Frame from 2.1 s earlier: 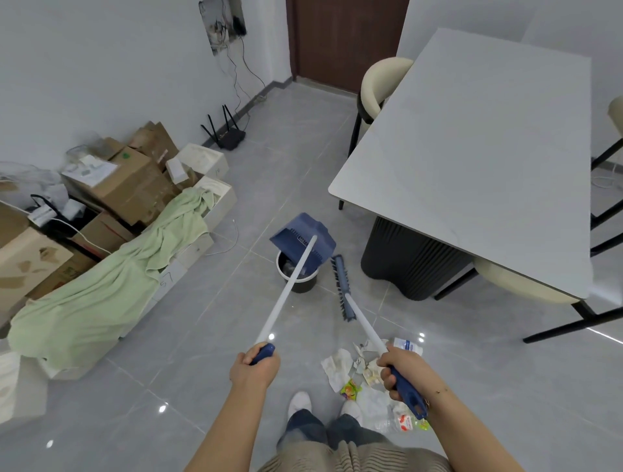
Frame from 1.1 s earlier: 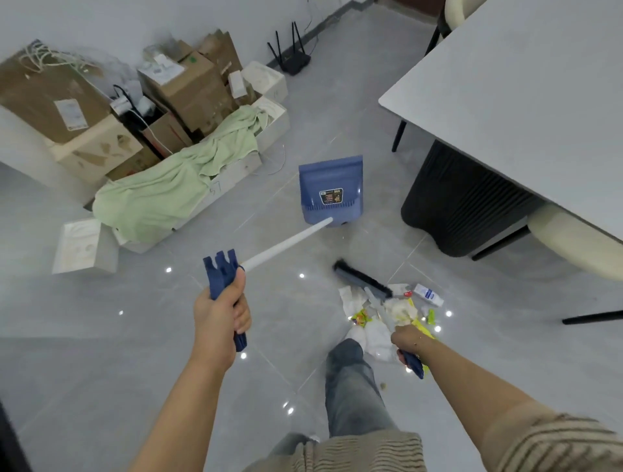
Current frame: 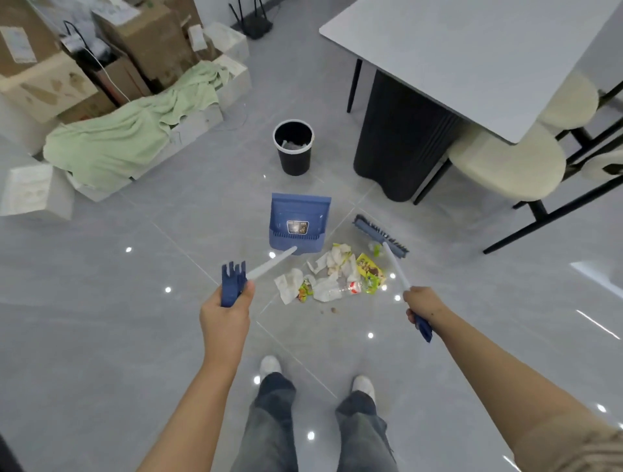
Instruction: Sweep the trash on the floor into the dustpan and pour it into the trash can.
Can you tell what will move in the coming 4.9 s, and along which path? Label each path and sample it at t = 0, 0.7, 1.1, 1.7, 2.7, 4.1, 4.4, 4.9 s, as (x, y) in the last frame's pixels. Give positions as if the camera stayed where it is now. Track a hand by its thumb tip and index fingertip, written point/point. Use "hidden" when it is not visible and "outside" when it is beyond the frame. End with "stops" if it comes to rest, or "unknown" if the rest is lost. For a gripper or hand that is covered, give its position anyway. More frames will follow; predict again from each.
blue long-handled dustpan: (299, 225) (381, 253) (383, 316) (356, 411) (324, 441) (303, 436) (290, 442) (294, 426)
blue broom with white handle: (385, 242) (424, 247) (453, 280) (436, 336) (349, 424) (328, 373) (316, 421) (341, 379)
large yellow-green snack packet: (370, 272) (370, 272) (370, 272) (370, 272) (321, 386) (291, 399) (284, 424) (287, 415)
small white and blue drink bottle: (377, 246) (377, 246) (377, 246) (422, 334) (325, 429) (284, 455) stops
clear plastic bottle with red label: (346, 289) (346, 289) (346, 289) (346, 289) (303, 337) (269, 322) stops
small crumpled white tissue: hidden hidden (340, 290) (340, 290) (340, 290) (340, 290) (340, 290) (322, 386)
left hand: (250, 282)/(248, 296) (347, 300)/(352, 314) (325, 356)/(324, 358) (299, 436)/(304, 440) (295, 447)/(297, 454) (257, 468)/(269, 467) (262, 466)/(267, 468) (264, 461)/(269, 461)
right hand: (411, 299)/(406, 301) (476, 312)/(468, 297) (520, 337)/(511, 340) (475, 410)/(471, 421) outside (385, 437)/(384, 444) outside (417, 443)/(415, 459)

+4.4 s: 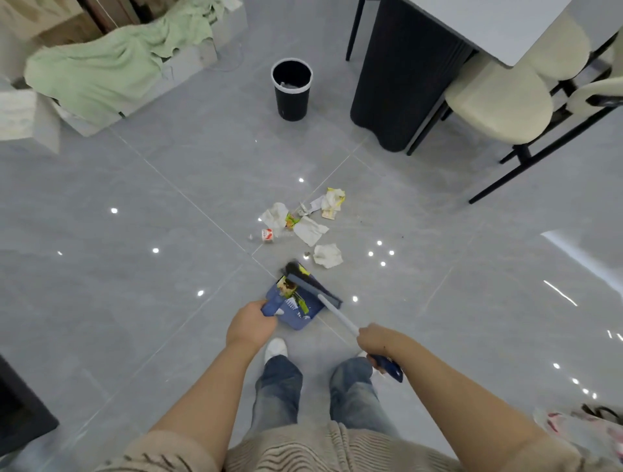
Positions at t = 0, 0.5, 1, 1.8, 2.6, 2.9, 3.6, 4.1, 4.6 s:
blue long-handled dustpan: (295, 302) (298, 293) (298, 293) (349, 282) (464, 111) (413, 21) outside outside outside
blue broom with white handle: (317, 291) (341, 254) (329, 294) (421, 239) (473, 150) (432, 72) outside outside outside
large yellow-green snack packet: (289, 289) (292, 284) (296, 290) (336, 281) (417, 137) (382, 66) outside outside outside
small white and blue drink bottle: (289, 307) (289, 307) (312, 300) (349, 290) (467, 113) (416, 25) outside outside outside
small crumpled white tissue: (327, 255) (324, 260) (296, 276) (349, 262) (455, 95) (400, 9) outside outside hidden
left hand: (271, 318)/(274, 321) (271, 319)/(276, 318) (276, 313)/(283, 312) (315, 296)/(315, 307) (386, 137)/(386, 150) (347, 43)/(349, 51) outside (335, 3)/outside (321, 28)/(332, 19)
right hand: (370, 347)/(369, 359) (406, 299)/(403, 312) (374, 373)/(373, 371) (438, 301)/(450, 305) (496, 200)/(510, 196) (467, 121)/(480, 117) (449, 10)/(457, 0) outside (438, 10)/(445, 1)

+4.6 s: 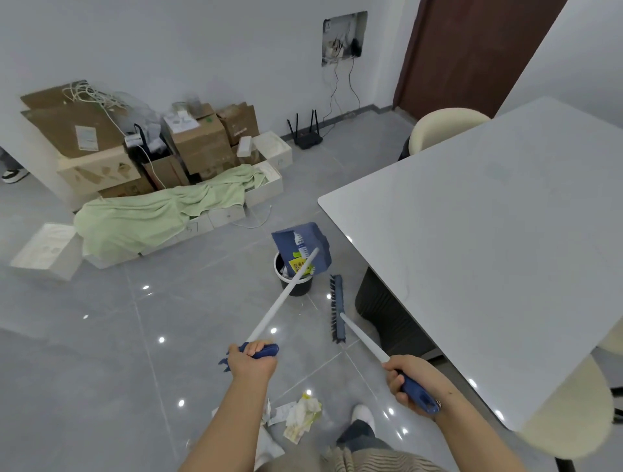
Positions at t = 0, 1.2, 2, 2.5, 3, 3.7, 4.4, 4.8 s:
blue long-handled dustpan: (303, 250) (296, 236) (247, 206) (163, 217) (140, 229) (129, 380) outside outside
blue broom with white handle: (339, 311) (333, 314) (297, 321) (223, 305) (219, 241) (220, 335) (314, 441) outside
small white and blue drink bottle: (301, 244) (250, 292) (250, 292) (250, 292) (250, 292) (254, 355) (276, 412) (276, 412)
left hand: (243, 339)/(242, 353) (252, 353)/(247, 362) (200, 344)/(192, 349) (90, 328)/(90, 344) (121, 272)/(120, 280) (99, 401)/(95, 420) outside outside
right hand: (386, 367)/(390, 374) (368, 378)/(377, 385) (344, 385)/(348, 386) (265, 358)/(264, 360) (258, 263)/(256, 269) (264, 362)/(274, 358) outside outside

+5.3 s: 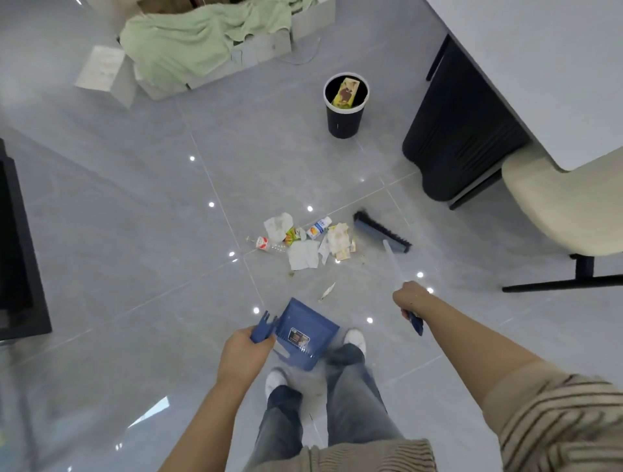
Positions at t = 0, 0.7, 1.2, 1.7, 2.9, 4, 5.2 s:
blue long-handled dustpan: (303, 335) (286, 334) (273, 324) (272, 324) (268, 355) (233, 359) (272, 357)
blue broom with white handle: (384, 236) (317, 319) (318, 227) (306, 304) (313, 311) (284, 289) (329, 323)
small white and blue drink bottle: (318, 228) (318, 228) (318, 228) (303, 308) (287, 334) (287, 334) (306, 311)
crumpled white and yellow paper: (340, 240) (268, 313) (273, 296) (270, 302) (269, 321) (269, 321) (282, 303)
flat white tissue: (304, 254) (278, 271) stops
left hand: (270, 337)/(264, 349) (257, 343)/(257, 352) (246, 347)/(243, 357) (256, 336)/(255, 341) (230, 381)/(225, 393) (216, 383)/(213, 395) (248, 354)/(236, 381)
right hand: (406, 305)/(404, 315) (384, 373)/(383, 400) (355, 286)/(360, 293) (351, 375)/(355, 379) (378, 372)/(376, 367) (337, 341)/(337, 351) (353, 430)/(348, 417)

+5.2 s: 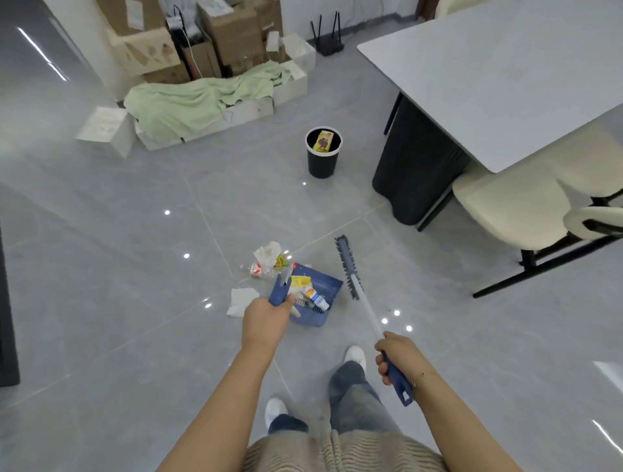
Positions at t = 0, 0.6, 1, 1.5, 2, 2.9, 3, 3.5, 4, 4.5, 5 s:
blue long-handled dustpan: (311, 295) (372, 196) (365, 118) (335, 38) (340, 38) (334, 41) (337, 36) (331, 47) (328, 20) (317, 47) (341, 121)
blue broom with white handle: (350, 272) (407, 196) (388, 153) (349, 101) (356, 78) (343, 78) (343, 76) (350, 76) (342, 93) (354, 122) (367, 183)
small white and blue drink bottle: (316, 299) (349, 222) (354, 161) (345, 98) (333, 96) hidden hidden hidden hidden hidden hidden
crumpled white and yellow paper: (299, 285) (330, 214) (336, 153) (328, 93) (327, 96) (318, 145) stops
left hand: (290, 298)/(285, 314) (335, 194)/(336, 208) (322, 126)/(318, 136) (296, 56)/(292, 62) (283, 62)/(286, 63) (281, 104)/(284, 99) (283, 103)/(285, 98) (286, 112)/(288, 108) (256, 94)/(260, 91) (264, 85)/(259, 92) (310, 151)/(312, 153)
right hand: (380, 351)/(374, 344) (429, 251)/(435, 249) (411, 199)/(412, 199) (370, 138)/(370, 136) (377, 107)/(378, 101) (371, 103)/(370, 97) (370, 101)/(368, 98) (372, 106)/(370, 105) (361, 129)/(361, 124) (375, 150)/(374, 153) (410, 219)/(410, 218)

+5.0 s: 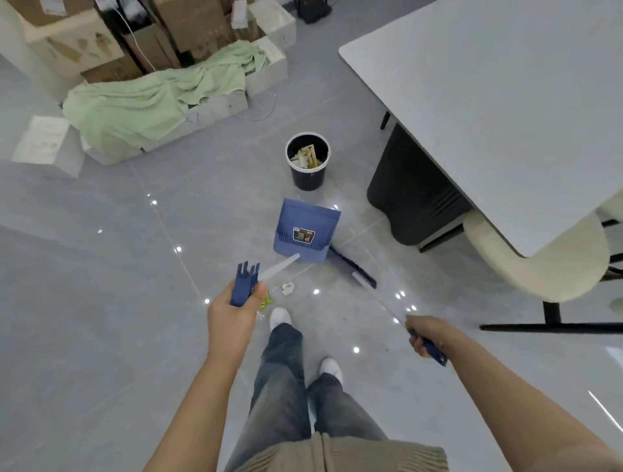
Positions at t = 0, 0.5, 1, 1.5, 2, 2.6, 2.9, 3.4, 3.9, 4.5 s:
blue long-handled dustpan: (306, 232) (329, 288) (221, 421) outside outside (103, 459) (97, 459) (83, 460) (74, 465) (76, 460)
blue broom with white handle: (353, 271) (417, 299) (298, 413) (211, 397) (209, 354) (153, 415) (126, 408) (120, 397) (89, 434) (101, 445)
clear plastic bottle with red label: (241, 313) (241, 313) (241, 313) (241, 313) (241, 313) outside outside stops
crumpled white tissue: (252, 290) (252, 290) (252, 290) (252, 290) (252, 290) (119, 397) (85, 418) (69, 429) outside outside
small yellow-green wrapper: (265, 301) (265, 301) (265, 301) (265, 301) (265, 301) (138, 422) (85, 435) stops
flat white tissue: (228, 347) (228, 347) (228, 347) (228, 347) (228, 347) (101, 453) outside outside hidden hidden
left hand: (261, 284)/(261, 294) (257, 332)/(248, 352) (149, 420)/(130, 442) outside outside (80, 448)/(63, 471) outside outside outside outside
right hand: (410, 328)/(410, 334) (443, 363)/(441, 373) outside outside (243, 429)/(241, 431) outside outside (172, 456)/(158, 471) outside outside

